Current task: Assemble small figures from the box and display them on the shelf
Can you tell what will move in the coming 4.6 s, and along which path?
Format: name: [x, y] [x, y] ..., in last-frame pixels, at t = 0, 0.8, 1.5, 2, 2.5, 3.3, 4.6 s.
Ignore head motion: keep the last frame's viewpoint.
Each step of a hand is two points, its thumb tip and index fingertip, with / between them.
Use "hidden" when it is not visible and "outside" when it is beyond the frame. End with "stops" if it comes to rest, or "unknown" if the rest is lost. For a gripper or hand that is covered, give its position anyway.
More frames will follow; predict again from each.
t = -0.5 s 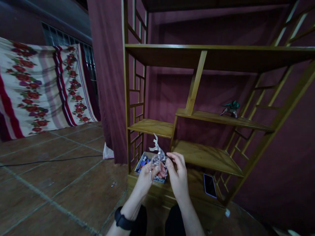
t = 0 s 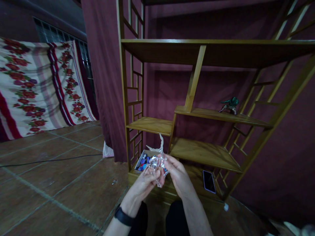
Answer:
clear glass deer figurine: [158, 161] [159, 161] [159, 159] [160, 157] [165, 157] [169, 154] [186, 132]
left hand: [162, 171]/[163, 177] [164, 172]/[163, 174] [165, 172]/[164, 174] [164, 171]/[163, 170] [165, 165]/[165, 168] [165, 168]/[166, 165] [182, 145]/[181, 141]
right hand: [165, 160]/[158, 157] [165, 162]/[162, 161] [168, 157]/[163, 159] [162, 167]/[160, 164] [173, 159]/[169, 153] [172, 161]/[170, 154] [197, 150]/[193, 145]

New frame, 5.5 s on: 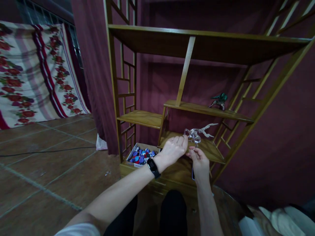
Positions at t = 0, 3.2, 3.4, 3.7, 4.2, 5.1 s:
clear glass deer figurine: [195, 134] [196, 93] stops
left hand: [183, 144]/[187, 137] [195, 99]/[193, 96] [195, 99]/[193, 96] [197, 99]/[193, 96] [195, 100]/[192, 97] [192, 103]/[190, 98]
right hand: [192, 151]/[190, 148] [201, 102]/[200, 101] stops

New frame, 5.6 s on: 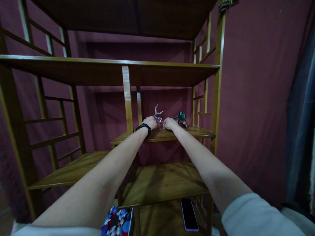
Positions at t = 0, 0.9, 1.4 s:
left hand: [157, 129]/[154, 123] [155, 130]/[156, 132] [155, 151]/[165, 144]

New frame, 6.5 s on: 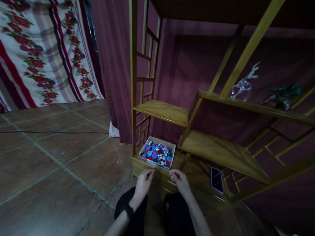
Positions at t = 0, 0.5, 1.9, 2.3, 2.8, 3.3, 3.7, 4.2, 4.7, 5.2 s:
small white and blue toy figure: hidden hidden [161, 149] [165, 149] [166, 147] [168, 147] [167, 148] [166, 147] [161, 148] [162, 147]
round light blue figure base: [150, 153] [150, 153] [150, 153] hidden hidden hidden hidden [155, 148] [156, 150] [158, 148]
left hand: [153, 173]/[155, 172] [145, 149]/[145, 148] [148, 145]/[149, 144] [152, 149]/[153, 148] [156, 150]/[154, 149] [154, 147]/[153, 146] [153, 152]/[152, 151] [157, 149]/[156, 148] [158, 150]/[156, 147] [160, 149]/[158, 147]
right hand: [173, 173]/[169, 173] [164, 154]/[162, 154] [162, 150]/[162, 150] [166, 149]/[165, 150] [167, 147]/[167, 148] [169, 147]/[170, 147] [169, 147]/[170, 147] [167, 146]/[168, 147] [162, 147]/[162, 147] [163, 147]/[162, 147]

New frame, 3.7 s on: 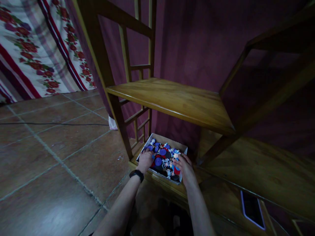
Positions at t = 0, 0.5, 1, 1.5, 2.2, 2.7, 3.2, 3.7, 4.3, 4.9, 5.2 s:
small white and blue toy figure: [176, 155] [174, 155] [166, 157] [167, 154] [167, 155] [166, 156] [166, 156] [165, 158] [165, 157] [164, 157] [161, 155]
round light blue figure base: hidden [157, 155] [159, 158] [161, 156] [162, 156] [161, 160] stops
left hand: [155, 156]/[154, 155] [160, 159]/[159, 156] [161, 161]/[158, 154] [164, 160]/[162, 155] [162, 158]/[161, 156] [161, 157]/[160, 158] [163, 159]/[161, 158] [161, 158]/[159, 158] [161, 158]/[160, 158] [162, 159]/[160, 160] [159, 158]/[157, 159]
right hand: [178, 155]/[179, 154] [176, 154]/[177, 153] [168, 157]/[168, 155] [169, 156]/[168, 154] [168, 158]/[168, 154] [166, 159]/[167, 155] [167, 159]/[166, 156] [166, 160]/[165, 156] [166, 159]/[165, 155] [166, 159]/[165, 155] [166, 159]/[166, 152]

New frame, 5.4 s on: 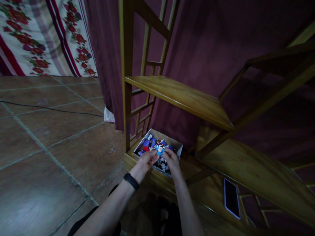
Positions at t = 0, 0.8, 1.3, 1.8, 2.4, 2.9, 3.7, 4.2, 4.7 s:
small white and blue toy figure: [160, 148] [164, 149] [164, 149] [163, 149] [165, 147] [168, 146] [165, 147] stops
round light blue figure base: [160, 153] [163, 154] [163, 154] [163, 155] [164, 151] [164, 146] [164, 152] stops
left hand: [157, 151]/[156, 151] [163, 151]/[159, 149] [161, 152]/[160, 150] [160, 153]/[159, 150] [163, 150]/[161, 146] [166, 150]/[164, 144] [162, 150]/[161, 147] stops
right hand: [164, 152]/[163, 149] [165, 152]/[164, 149] [167, 151]/[165, 150] [167, 151]/[165, 151] [167, 150]/[167, 146] [166, 149]/[168, 144] [167, 150]/[167, 148] stops

